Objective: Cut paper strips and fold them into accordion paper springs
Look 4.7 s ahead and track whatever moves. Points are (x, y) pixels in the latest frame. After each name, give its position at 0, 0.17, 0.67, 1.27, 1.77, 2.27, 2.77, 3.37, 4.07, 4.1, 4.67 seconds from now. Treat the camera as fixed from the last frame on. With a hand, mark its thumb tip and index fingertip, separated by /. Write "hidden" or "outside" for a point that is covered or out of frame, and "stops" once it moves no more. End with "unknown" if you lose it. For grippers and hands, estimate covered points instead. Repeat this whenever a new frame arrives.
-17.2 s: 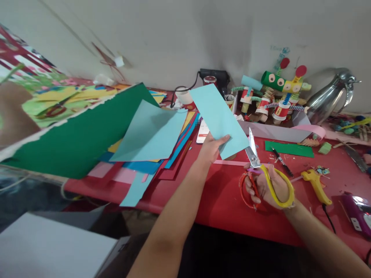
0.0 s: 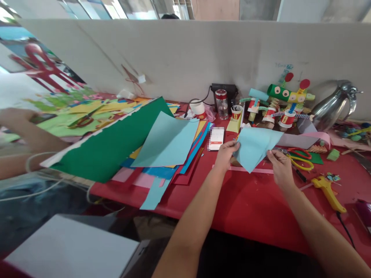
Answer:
light blue paper sheet: (258, 148) (265, 147) (240, 182) (250, 202) (251, 205) (248, 202) (246, 200) (244, 206) (249, 207) (250, 208) (256, 209)
light blue paper strip: hidden (239, 138) (164, 138) (189, 148) (195, 151) stops
left hand: (244, 143)/(241, 143) (230, 136)/(227, 136) (174, 143)/(173, 146) (190, 141)/(189, 134) (247, 233)/(259, 214) (241, 199)/(247, 187) (252, 200)/(254, 181) (259, 200)/(253, 206) (250, 232)/(260, 226) (247, 229)/(256, 224) (253, 226)/(258, 226)
right hand: (268, 150)/(267, 155) (276, 149)/(277, 157) (269, 186)/(267, 185) (271, 185)/(264, 188) (274, 240)/(267, 220) (271, 200)/(265, 187) (266, 196)/(263, 185) (265, 218)/(264, 222) (276, 221)/(270, 220) (278, 221)/(270, 219) (266, 224)/(263, 230)

